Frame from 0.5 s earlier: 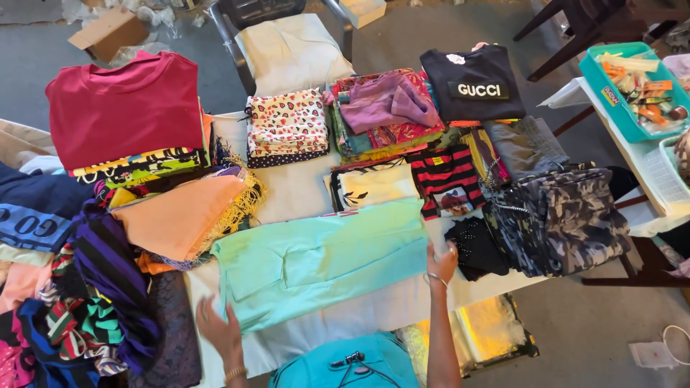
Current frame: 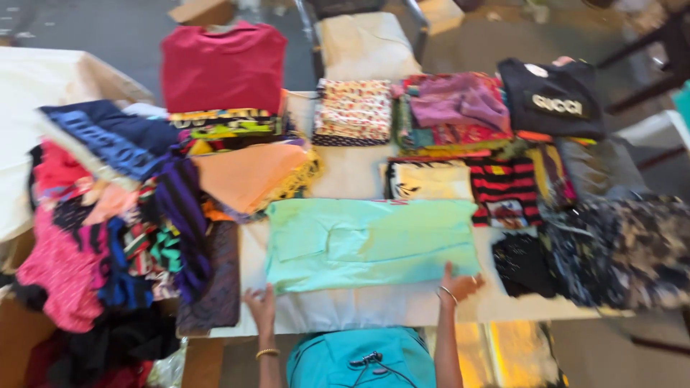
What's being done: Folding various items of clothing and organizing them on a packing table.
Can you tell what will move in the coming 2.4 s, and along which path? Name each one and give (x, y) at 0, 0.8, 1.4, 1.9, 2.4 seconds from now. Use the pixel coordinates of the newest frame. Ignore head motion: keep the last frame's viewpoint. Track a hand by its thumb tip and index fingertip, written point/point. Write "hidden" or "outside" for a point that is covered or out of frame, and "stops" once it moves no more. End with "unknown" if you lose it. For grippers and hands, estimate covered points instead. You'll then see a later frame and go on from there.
mint green shirt: (370, 244) (373, 266) (378, 274) (347, 272) (341, 270)
left hand: (269, 283)/(249, 286) (273, 306)/(259, 303) (319, 282)/(312, 273) (382, 277)/(363, 265) (373, 284)/(353, 260)
right hand: (447, 260)/(480, 269) (468, 287)/(475, 283) (465, 285)/(470, 274) (392, 300)/(403, 277) (388, 266)/(400, 241)

